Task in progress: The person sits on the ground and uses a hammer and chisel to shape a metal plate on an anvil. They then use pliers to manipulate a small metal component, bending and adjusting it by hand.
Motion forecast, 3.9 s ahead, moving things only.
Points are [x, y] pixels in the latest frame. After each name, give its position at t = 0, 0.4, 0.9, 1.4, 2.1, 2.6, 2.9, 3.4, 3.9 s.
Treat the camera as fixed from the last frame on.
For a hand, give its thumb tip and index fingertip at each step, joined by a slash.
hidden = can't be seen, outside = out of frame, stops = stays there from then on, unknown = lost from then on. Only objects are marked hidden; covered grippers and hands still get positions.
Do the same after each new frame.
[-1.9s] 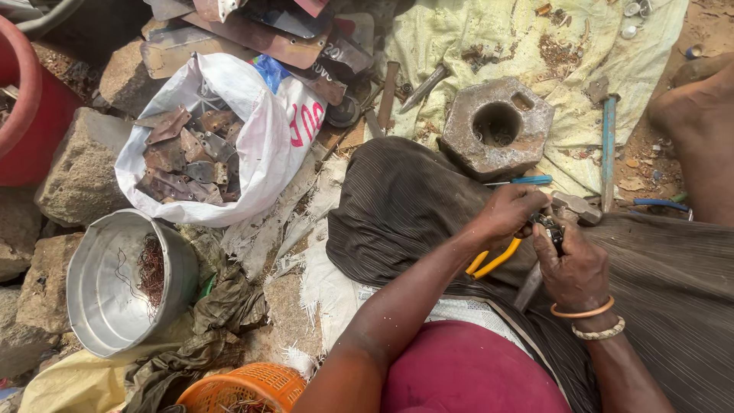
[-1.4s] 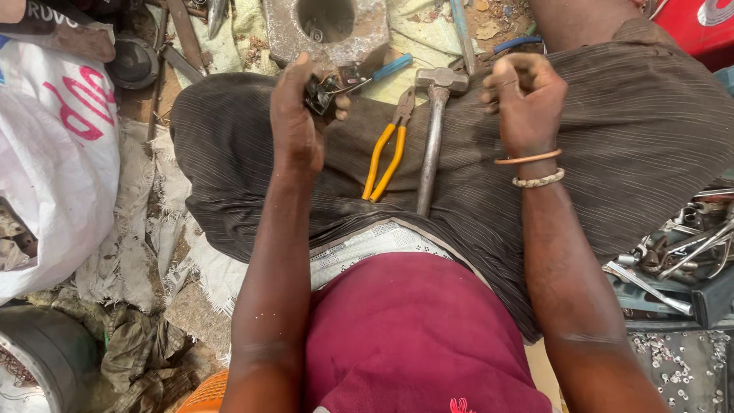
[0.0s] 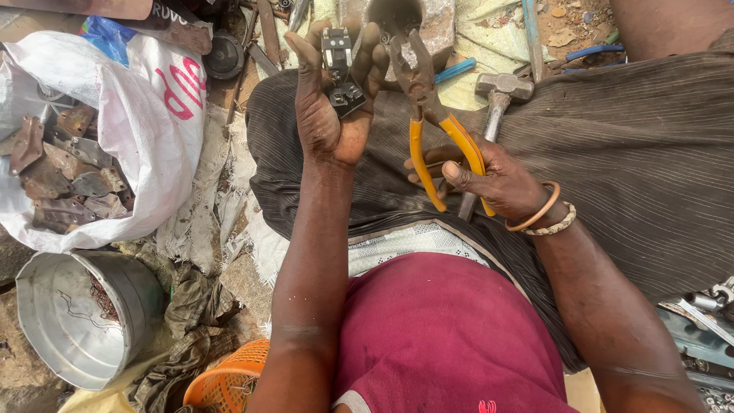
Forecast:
yellow-handled pliers: [431, 115] [429, 126] [436, 120] [420, 134] [437, 125] [442, 133] [441, 133] [436, 140] [414, 152]
small metal component with coil and wires: [336, 52] [350, 59] [357, 63] [367, 57] [365, 64] [376, 53] [375, 57] [372, 54] [372, 64]
black connector with brass pins: [346, 99] [355, 102] [358, 104] [358, 99] [357, 93] [363, 88] [361, 93] stops
left hand: [300, 53]/[325, 23] [311, 48]/[343, 33] [325, 49]/[348, 42] [344, 61]/[359, 32] [320, 55]/[348, 39] [399, 109]/[346, 29] [391, 108]/[355, 34] [358, 76]/[343, 22] [341, 51]/[375, 23]
right hand: [444, 167]/[422, 148] [439, 158]/[430, 111] [459, 140]/[440, 101] [424, 157]/[432, 141] [454, 148]/[441, 149] [453, 164]/[451, 129] [446, 162]/[447, 128] [434, 159]/[439, 131] [431, 167]/[403, 179]

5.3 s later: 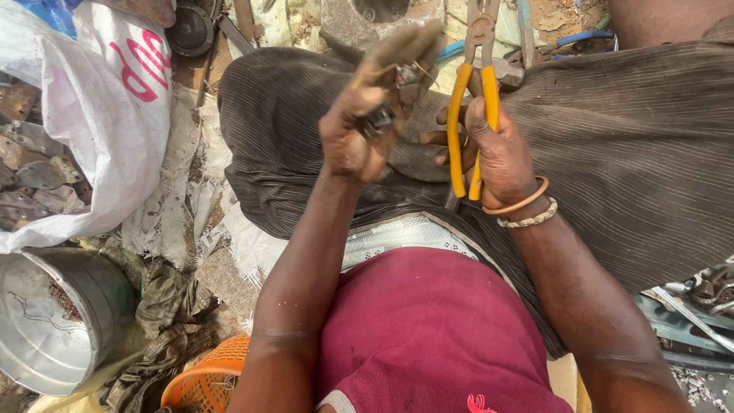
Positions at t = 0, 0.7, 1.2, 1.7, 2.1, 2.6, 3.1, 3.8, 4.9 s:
yellow-handled pliers: [476, 78] [543, 51] [497, 45] [423, 111] [425, 108] [429, 109] [457, 93] [421, 116] [492, 128]
small metal component with coil and wires: [408, 76] [501, 76] [468, 83] outside outside outside hidden hidden [473, 91]
black connector with brass pins: [375, 119] [448, 128] [413, 131] [323, 61] [331, 66] [332, 66] [343, 78] hidden hidden
left hand: [386, 103]/[410, 40] [467, 135]/[452, 101] [445, 137]/[416, 115] [325, 65]/[336, 51] [348, 87]/[342, 54] [352, 62]/[369, 35] [314, 64]/[378, 41] [121, 128]/[57, 115] [464, 126]/[457, 79]
right hand: [481, 107]/[457, 94] [483, 89]/[522, 52] [458, 98]/[488, 53] [434, 158]/[413, 132] [429, 158]/[416, 123] [415, 173]/[413, 133] [465, 131]/[430, 126] [455, 142]/[426, 136] [463, 131]/[470, 85]

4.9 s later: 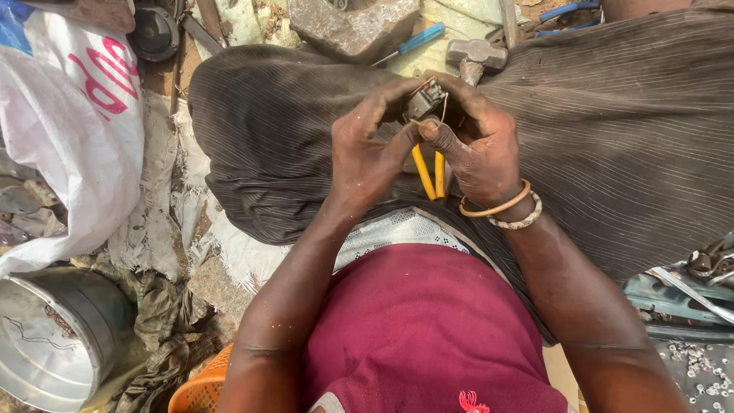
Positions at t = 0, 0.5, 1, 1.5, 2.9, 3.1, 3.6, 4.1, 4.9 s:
yellow-handled pliers: [431, 166] [431, 166] [431, 166] [431, 166] [437, 128] [438, 121] [404, 132] [404, 127] [403, 151]
small metal component with coil and wires: [425, 100] [451, 109] [447, 122] [433, 125] [367, 102] [359, 109] [314, 95] [333, 86] [299, 80]
left hand: [431, 126]/[418, 76] [416, 131]/[416, 113] [396, 92]/[386, 62] [419, 123]/[424, 116] [361, 102]/[379, 72] [323, 92]/[369, 67] [287, 74]/[331, 67] [318, 69]/[347, 68] [271, 60]/[310, 40]
right hand: [429, 132]/[433, 80] [420, 147]/[428, 97] [413, 145]/[422, 105] [406, 152]/[417, 110] [410, 158]/[433, 116] [423, 159]/[431, 110] [402, 155]/[393, 132] [401, 153]/[396, 113] [412, 169]/[393, 173]

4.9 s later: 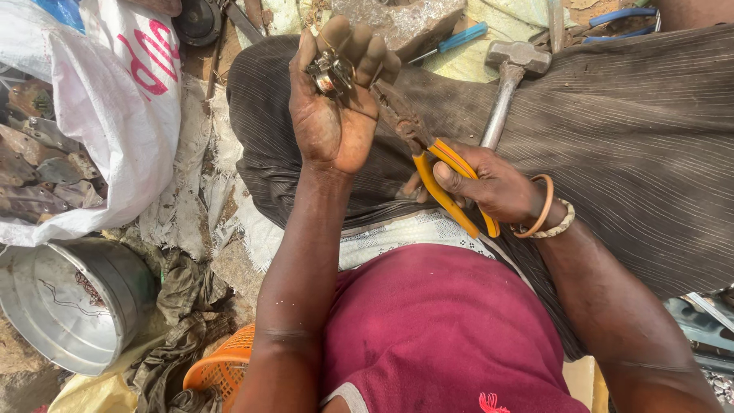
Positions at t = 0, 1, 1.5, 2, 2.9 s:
yellow-handled pliers: [431, 153] [432, 154] [449, 142] [419, 176] [414, 102]
small metal component with coil and wires: [330, 73] [348, 117] [329, 99] [320, 97] [396, 158]
left hand: [298, 49]/[339, 30] [342, 77]/[378, 92] [315, 63]/[345, 85] [305, 69]/[329, 85] [214, 275]/[226, 295]
right hand: [434, 169]/[413, 171] [428, 172]/[413, 155] [454, 158]/[418, 165] [436, 188]/[410, 193] [409, 146]/[408, 105]

